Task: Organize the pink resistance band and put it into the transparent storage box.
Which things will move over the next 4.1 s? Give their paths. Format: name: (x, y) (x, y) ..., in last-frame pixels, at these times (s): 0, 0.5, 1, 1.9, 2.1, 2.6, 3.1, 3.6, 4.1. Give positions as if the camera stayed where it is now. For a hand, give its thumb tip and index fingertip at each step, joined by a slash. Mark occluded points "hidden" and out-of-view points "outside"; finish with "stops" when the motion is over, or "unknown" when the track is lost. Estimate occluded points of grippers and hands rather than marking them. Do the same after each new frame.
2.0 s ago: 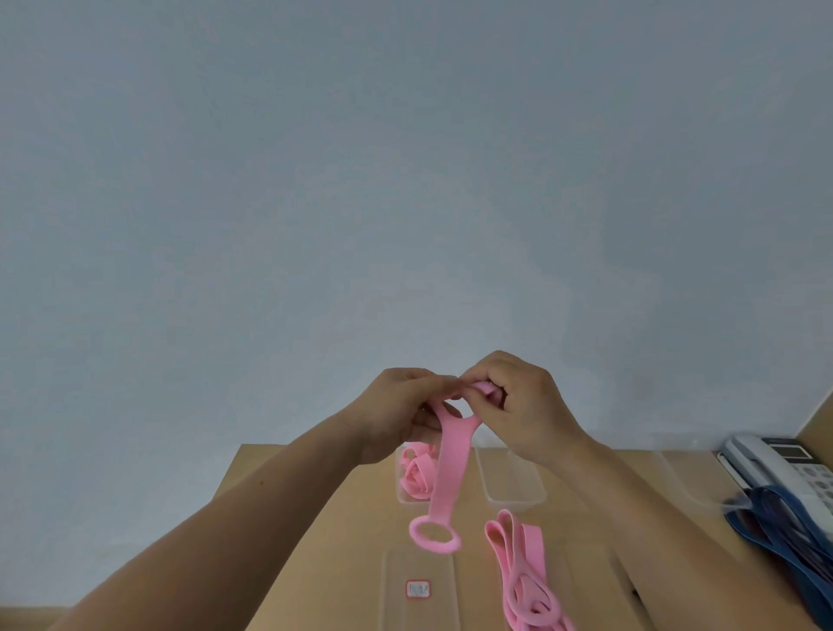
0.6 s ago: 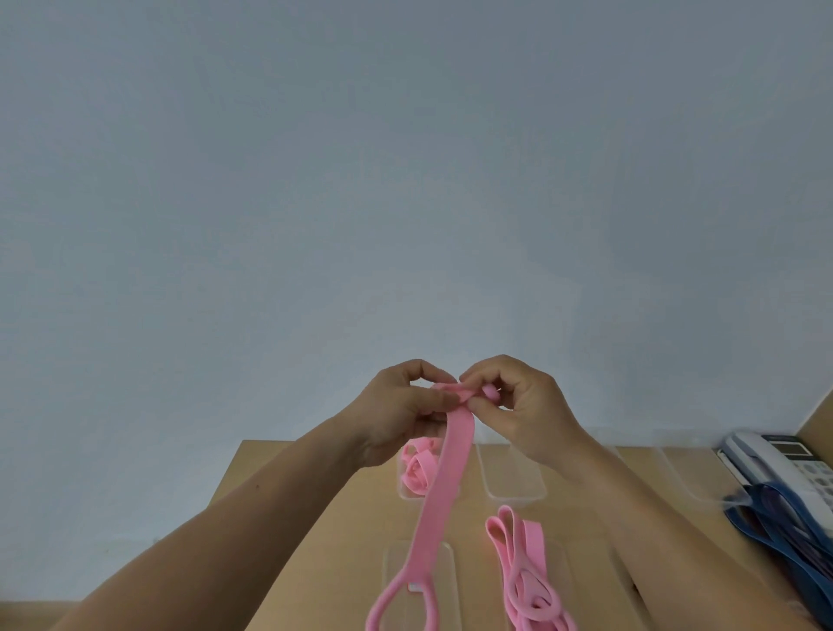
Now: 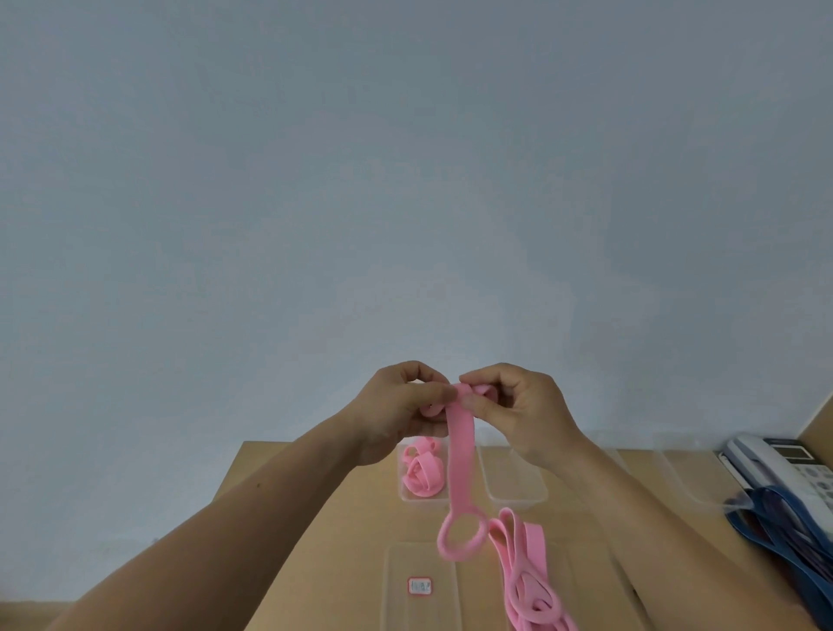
pink resistance band with ring handles: (461, 455) (455, 446) (453, 475) (452, 457) (454, 441) (461, 457) (456, 442) (458, 436) (455, 433)
left hand: (453, 394)/(446, 391) (460, 405)/(454, 390) (465, 406)/(449, 389) (456, 402)/(451, 385) (457, 406)/(458, 388) (454, 404)/(452, 405) (454, 418)/(450, 390) (449, 421)/(451, 415) (456, 405)/(450, 389)

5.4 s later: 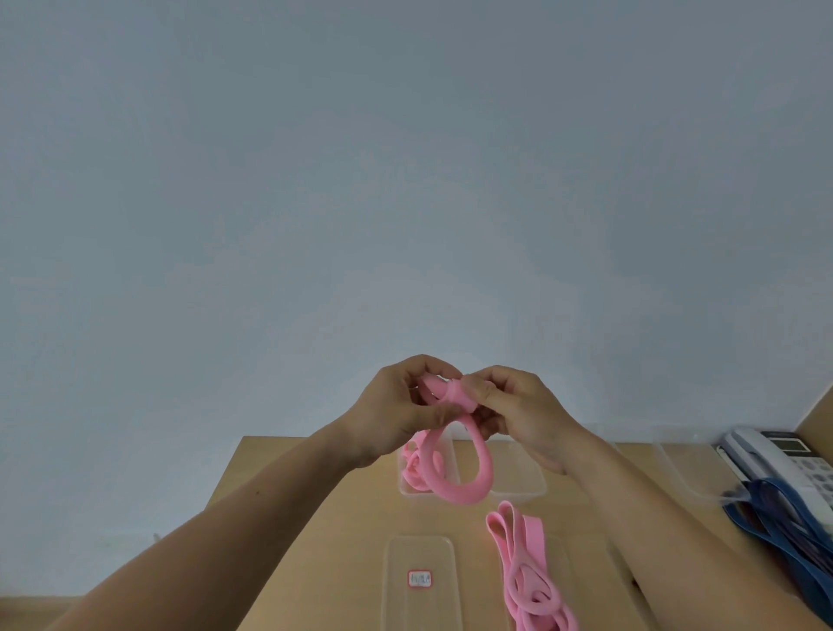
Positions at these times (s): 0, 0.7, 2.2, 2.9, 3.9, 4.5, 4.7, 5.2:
pink resistance band with ring handles: (457, 416) (459, 419) (457, 395) (456, 398) (443, 398) (421, 416) (411, 437) (427, 464)
left hand: (463, 412)/(456, 386) (453, 409)/(458, 409) (453, 418)/(456, 388) (456, 406)/(418, 400) (429, 380)/(449, 394) (412, 394)/(415, 418) (402, 414)/(408, 436) (392, 470)/(399, 457)
right hand: (462, 381)/(458, 394) (445, 428)/(455, 392) (457, 407)/(464, 377) (459, 378)/(460, 378) (461, 396)/(465, 389) (415, 442)/(414, 396) (410, 453)/(414, 423) (420, 464)/(427, 457)

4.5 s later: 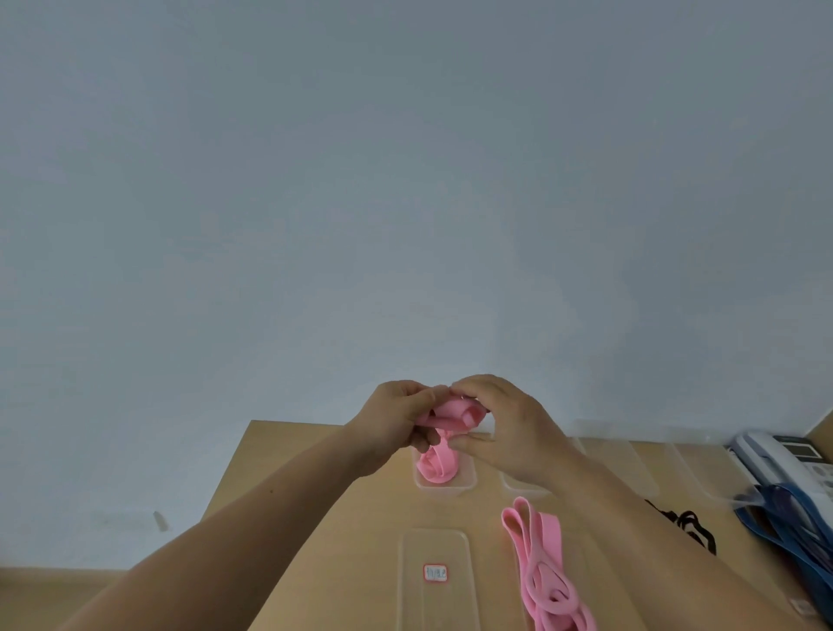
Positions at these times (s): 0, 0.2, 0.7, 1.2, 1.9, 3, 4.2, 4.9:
pink resistance band with ring handles: (454, 414) (438, 433) (446, 456) (437, 474) (441, 475) (449, 476) stops
transparent box lid with label: (436, 580) (436, 580) (436, 580) (436, 580) (436, 580) (436, 580) (441, 456) (444, 445)
left hand: (446, 391)/(446, 415) (432, 410)/(436, 433) (410, 463)/(415, 449) (418, 475)/(430, 456) (437, 471)/(424, 485) (413, 512)/(421, 496) (405, 446)/(403, 457) (409, 439)/(409, 451)
right hand: (449, 442)/(448, 393) (440, 451)/(443, 420) (442, 459)/(448, 451) (430, 475)/(430, 463) (435, 473)/(434, 465) (461, 523)/(463, 525) (443, 440)/(460, 439) (452, 420)/(468, 433)

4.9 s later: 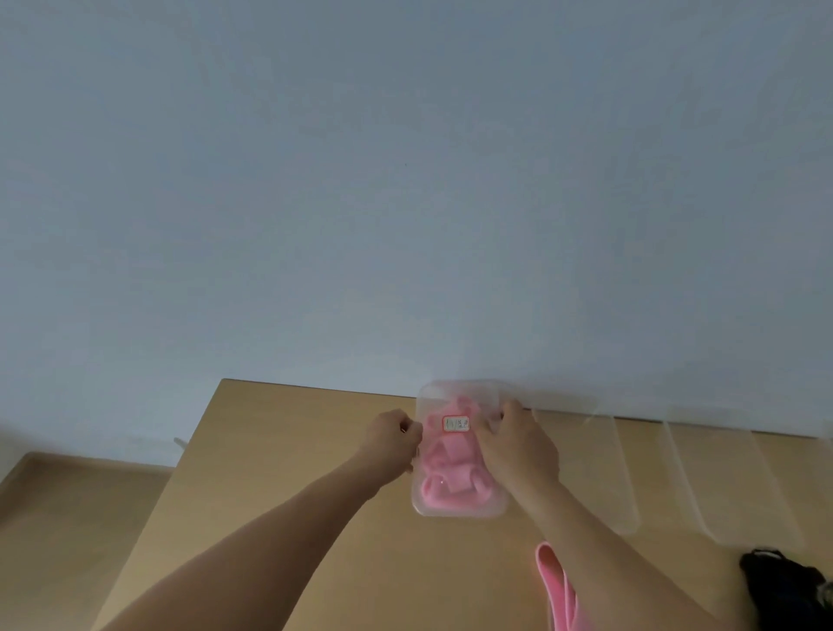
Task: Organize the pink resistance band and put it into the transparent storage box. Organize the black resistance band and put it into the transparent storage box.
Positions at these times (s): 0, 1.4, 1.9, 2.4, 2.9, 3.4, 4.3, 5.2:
transparent box lid with label: (459, 445) (460, 449) (464, 455) (466, 453) (481, 465) (496, 544) stops
pink resistance band with ring handles: (560, 595) (560, 595) (560, 595) (560, 595) (560, 595) (560, 595) outside outside
left hand: (412, 426)/(412, 442) (478, 446)/(462, 394) (467, 434)/(460, 391) (468, 457)/(452, 406) (475, 449)/(465, 398) (537, 630)/(558, 593) (758, 535)/(755, 558) outside
right hand: (476, 404)/(499, 419) (499, 428)/(490, 432) (506, 505)/(498, 521) (500, 493)/(494, 510) (520, 481)/(522, 489) outside outside/(812, 544) outside

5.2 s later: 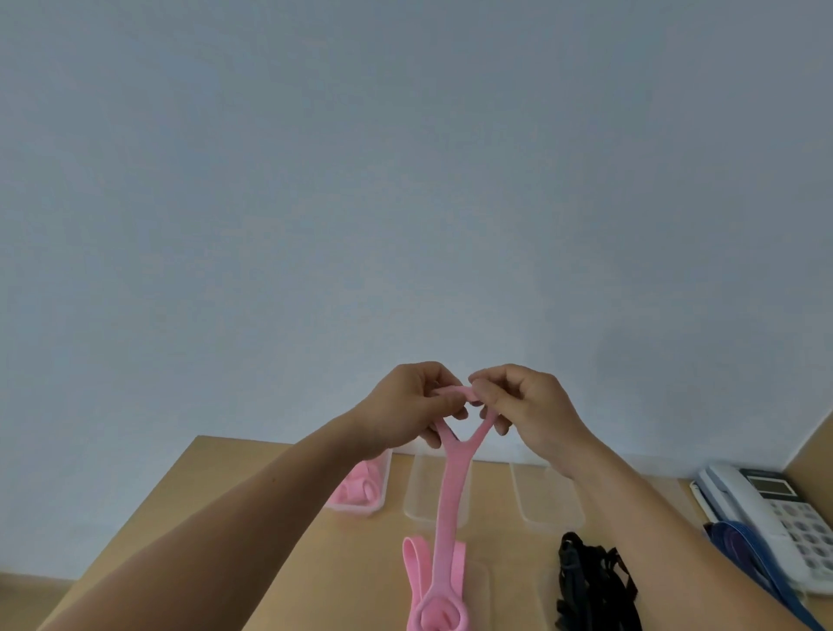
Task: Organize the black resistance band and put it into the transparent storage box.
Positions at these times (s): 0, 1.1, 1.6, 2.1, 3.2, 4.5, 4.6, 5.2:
pink resistance band with ring handles: (450, 501) (447, 492) (452, 483) (451, 494) (456, 495) (450, 485) (455, 485) (462, 456)
left hand: (463, 397)/(459, 401) (453, 409)/(456, 414) (454, 405)/(447, 422) (454, 410)/(452, 406) (456, 392)/(462, 410) (463, 415)/(461, 407) (461, 414)/(458, 400) (469, 408)/(456, 400)
right hand: (474, 385)/(469, 389) (456, 407)/(457, 400) (462, 401)/(461, 402) (462, 415)/(460, 400) (467, 403)/(465, 395) (470, 420)/(466, 406) (475, 415)/(468, 394) (472, 400)/(472, 389)

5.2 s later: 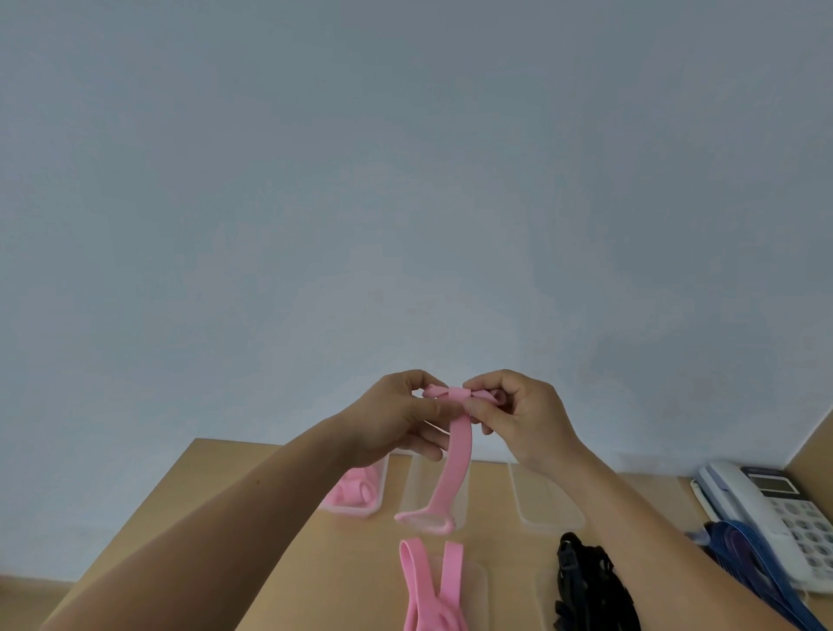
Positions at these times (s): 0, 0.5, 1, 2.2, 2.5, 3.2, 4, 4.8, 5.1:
pink resistance band with ring handles: (457, 458) (482, 453) (512, 478) (459, 447) (453, 454) (445, 432) (441, 423) (445, 414) (446, 413)
left hand: (461, 410)/(449, 402) (479, 416)/(478, 400) (501, 419)/(485, 405) (464, 410)/(458, 406) (456, 417)/(450, 405) (446, 413)/(441, 383) (442, 412)/(438, 391) (440, 401)/(443, 399) (441, 420)/(444, 393)
right hand: (465, 402)/(465, 391) (487, 417)/(488, 399) (503, 404)/(500, 406) (465, 396)/(461, 396) (460, 409)/(456, 392) (445, 394)/(444, 396) (446, 408)/(444, 385) (445, 423)/(447, 390) (452, 395)/(452, 392)

